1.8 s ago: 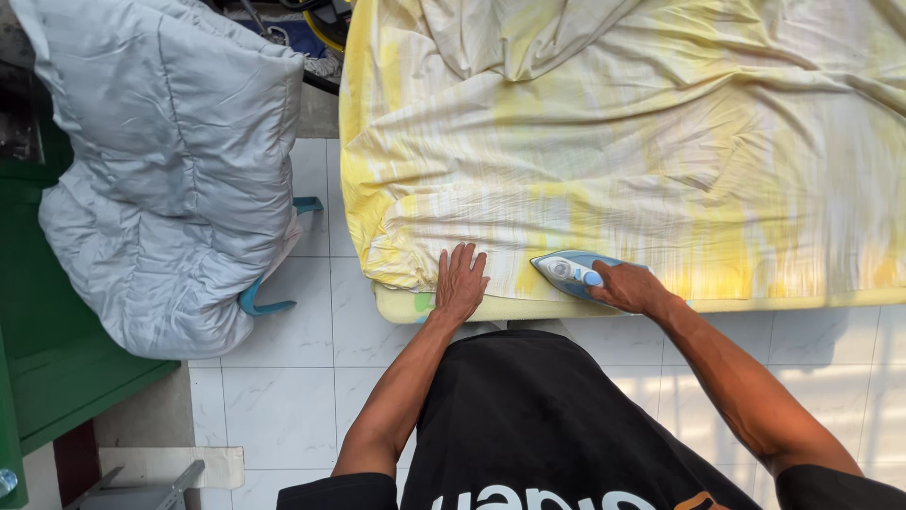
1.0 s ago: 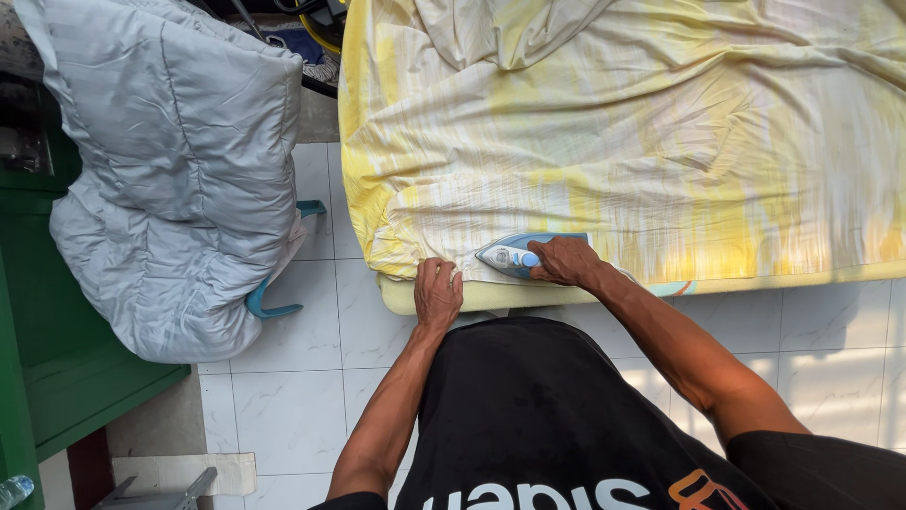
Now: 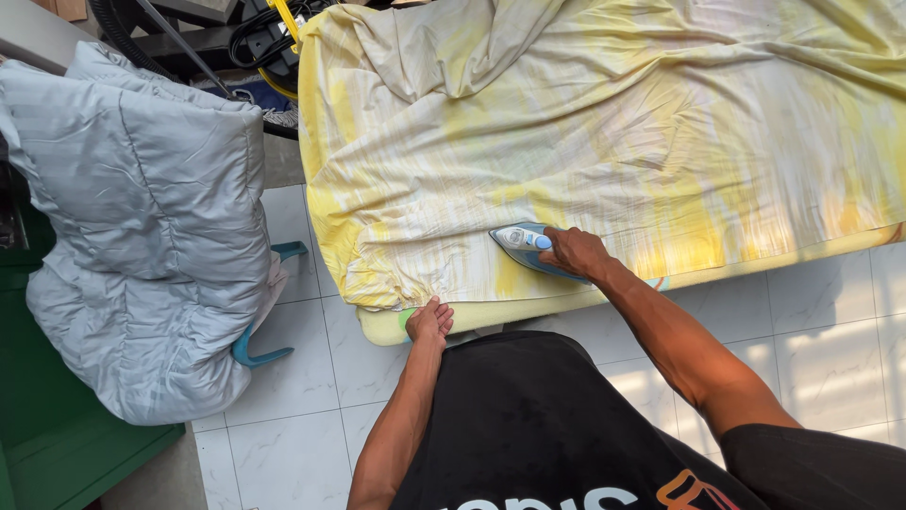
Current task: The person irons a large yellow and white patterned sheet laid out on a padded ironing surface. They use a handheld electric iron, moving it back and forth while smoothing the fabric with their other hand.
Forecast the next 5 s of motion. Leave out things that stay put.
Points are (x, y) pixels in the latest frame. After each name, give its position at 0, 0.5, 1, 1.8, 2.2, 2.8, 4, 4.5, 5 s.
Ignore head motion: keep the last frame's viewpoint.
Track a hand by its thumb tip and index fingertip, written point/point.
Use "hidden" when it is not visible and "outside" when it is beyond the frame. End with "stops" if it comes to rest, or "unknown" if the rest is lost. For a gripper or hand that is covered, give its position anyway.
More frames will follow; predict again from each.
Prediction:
blue and white electric iron: (541, 248) (592, 243) (565, 279) (661, 249) (745, 210) (723, 251) (764, 174) (745, 161) (740, 136)
yellow and white patterned sheet: (668, 74) (664, 76) (673, 87) (673, 80) (681, 84) (692, 85) (718, 81) (690, 52) (692, 64)
left hand: (436, 297)/(436, 302) (467, 292)/(468, 300) (418, 292)/(421, 294) (418, 288)/(420, 288) (421, 286)/(424, 287) (483, 294)/(484, 293) (557, 183)/(546, 173) (616, 77)/(613, 77) (615, 70)/(616, 60)
right hand: (542, 257)/(552, 248) (596, 249)/(605, 242) (563, 296)/(570, 281) (673, 256)/(681, 247) (750, 218)/(760, 210) (726, 266)/(734, 257) (771, 187)/(780, 173) (753, 176)/(763, 165) (746, 155)/(756, 142)

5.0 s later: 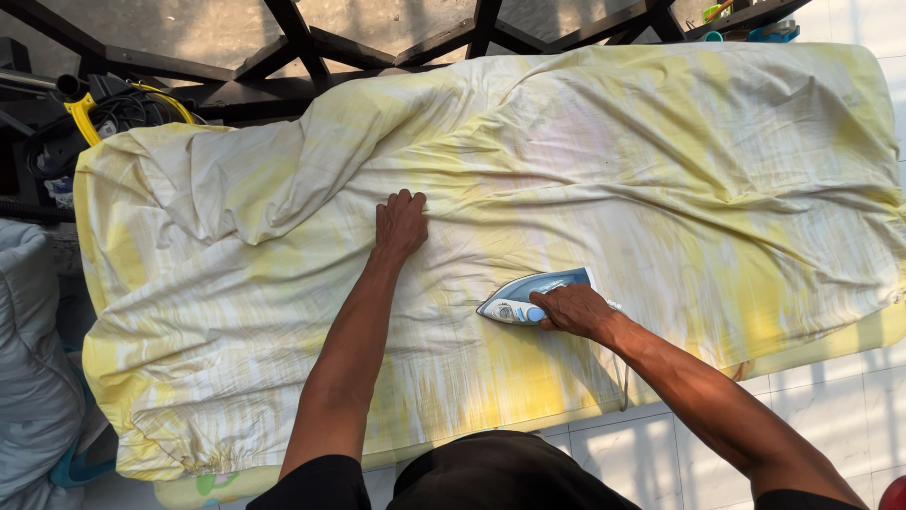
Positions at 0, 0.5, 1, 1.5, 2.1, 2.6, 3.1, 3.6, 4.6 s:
blue and white electric iron: (535, 300) (550, 305) (534, 285) (526, 272) (524, 296) (514, 299) (526, 291) (530, 392) (477, 400)
yellow and white patterned sheet: (495, 215) (501, 210) (493, 207) (491, 204) (480, 223) (481, 230) (490, 239) (496, 241) (468, 249)
left hand: (421, 219)/(422, 208) (504, 197)/(505, 192) (499, 188)/(494, 187) (500, 186)/(494, 182) (433, 212)/(429, 206) (434, 208)/(430, 210) (400, 336)/(383, 318) (221, 471)/(202, 507) (199, 506)/(201, 497)
right hand: (540, 321)/(548, 307) (548, 321)/(562, 309) (536, 294)/(550, 288) (525, 277)/(545, 276) (521, 302)/(542, 299) (512, 299)/(533, 298) (530, 293)/(547, 287) (540, 410)/(547, 393) (486, 425)/(497, 405)

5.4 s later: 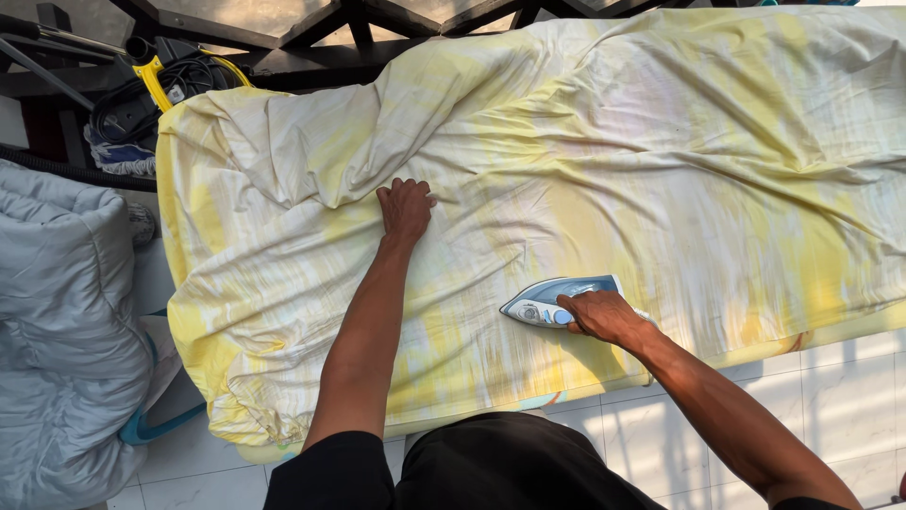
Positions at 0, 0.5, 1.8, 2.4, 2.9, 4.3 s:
blue and white electric iron: (561, 305) (552, 273) (551, 247) (511, 195) (530, 264) (476, 364)
yellow and white patterned sheet: (559, 191) (558, 184) (569, 172) (581, 177) (557, 197) (528, 241)
left hand: (435, 202)/(428, 199) (429, 181)/(420, 178) (436, 198)/(430, 191) (411, 173)/(417, 172) (357, 255)/(333, 241) (265, 440)/(277, 435)
right hand: (572, 326)/(576, 311) (559, 290)/(562, 277) (557, 260)/(565, 248) (520, 198)/(527, 185) (541, 271)/(549, 258) (485, 371)/(489, 356)

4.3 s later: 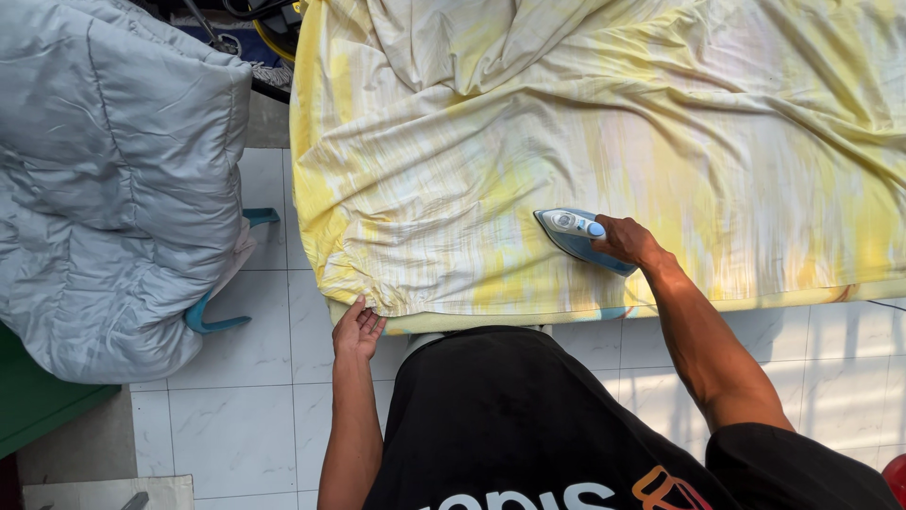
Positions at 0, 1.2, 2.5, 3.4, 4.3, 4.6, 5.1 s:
blue and white electric iron: (585, 238) (595, 222) (515, 238) (507, 243) (442, 275) stops
yellow and white patterned sheet: (658, 120) (658, 119) (635, 114) (587, 118) (568, 131) (555, 134) (563, 128)
left hand: (361, 296)/(365, 300) (404, 294)/(400, 290) (364, 171)/(364, 172) (382, 280)/(368, 295) (358, 304)/(358, 295) (354, 300)/(355, 295) (356, 296)/(353, 294)
right hand: (596, 243)/(598, 232) (604, 222)/(609, 210) (529, 249)/(531, 236) (521, 257)/(522, 241) (455, 289)/(455, 274) (447, 287)/(448, 274) (444, 289)/(444, 272)

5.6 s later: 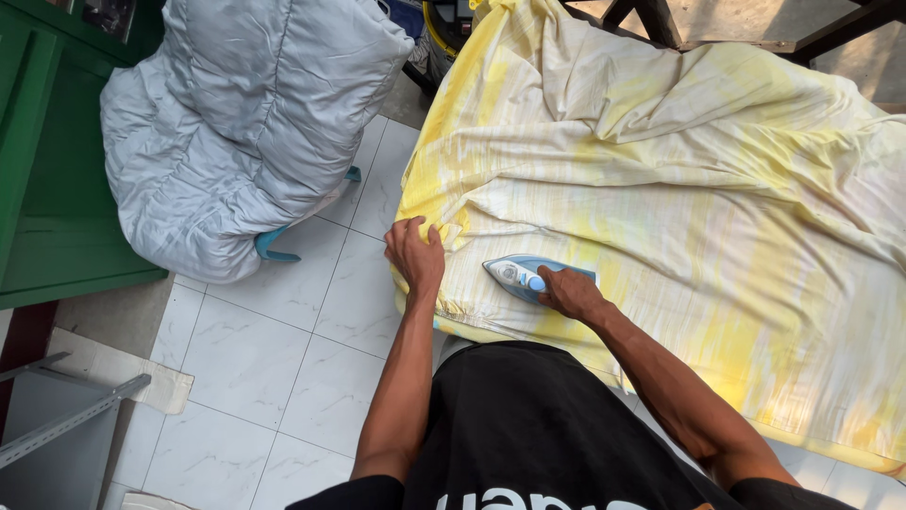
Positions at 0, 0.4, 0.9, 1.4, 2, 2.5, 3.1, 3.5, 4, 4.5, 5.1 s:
blue and white electric iron: (537, 280) (540, 270) (509, 243) (501, 251) (496, 274) (503, 263) (492, 252) (484, 283) (570, 252) (579, 251) (599, 214)
yellow and white patterned sheet: (687, 203) (700, 202) (686, 193) (672, 197) (675, 198) (669, 202) (656, 202) (675, 203) (732, 210) (738, 210) (740, 194)
left hand: (439, 231)/(421, 217) (461, 178)/(458, 180) (460, 169)/(455, 169) (425, 247)/(423, 242) (431, 247)/(409, 236) (415, 287)/(414, 282) (407, 287)/(394, 285) (409, 282)/(392, 280) (424, 248)/(386, 240) (527, 171)/(526, 157) (539, 124)/(538, 119)
right hand: (542, 297)/(549, 285) (545, 283)/(554, 273) (509, 255)/(521, 244) (500, 260)/(512, 250) (497, 289)/(505, 276) (507, 277)/(514, 265) (493, 264)/(499, 252) (480, 302)/(488, 283) (574, 261)/(586, 252) (578, 264)/(589, 257) (599, 221)/(613, 211)

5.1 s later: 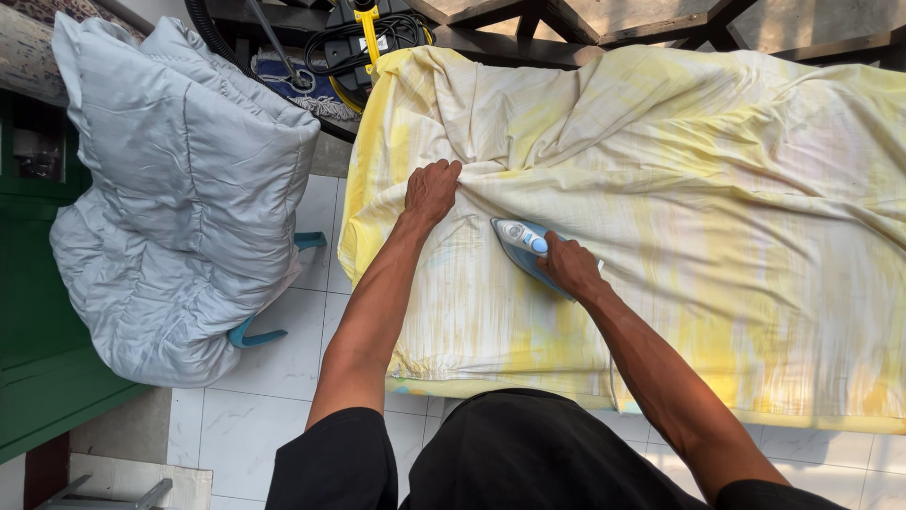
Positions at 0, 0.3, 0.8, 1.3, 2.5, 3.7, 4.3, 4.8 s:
blue and white electric iron: (538, 254) (529, 269) (570, 259) (506, 278) (470, 250) (485, 271) (528, 255) (472, 289)
yellow and white patterned sheet: (665, 210) (665, 217) (677, 219) (657, 219) (621, 223) (610, 221) (613, 220) (641, 221)
left hand: (454, 182)/(452, 178) (467, 190)/(468, 187) (464, 200)/(463, 190) (418, 190)/(422, 189) (416, 195)/(420, 192) (384, 215)/(376, 215) (386, 218)/(379, 217) (382, 259)/(364, 241)
right hand: (539, 261)/(551, 247) (532, 277)/(547, 267) (574, 261)/(589, 253) (512, 288)/(518, 274) (456, 234)/(474, 234) (493, 274)/(501, 259) (531, 260)/(537, 234) (475, 296)/(486, 282)

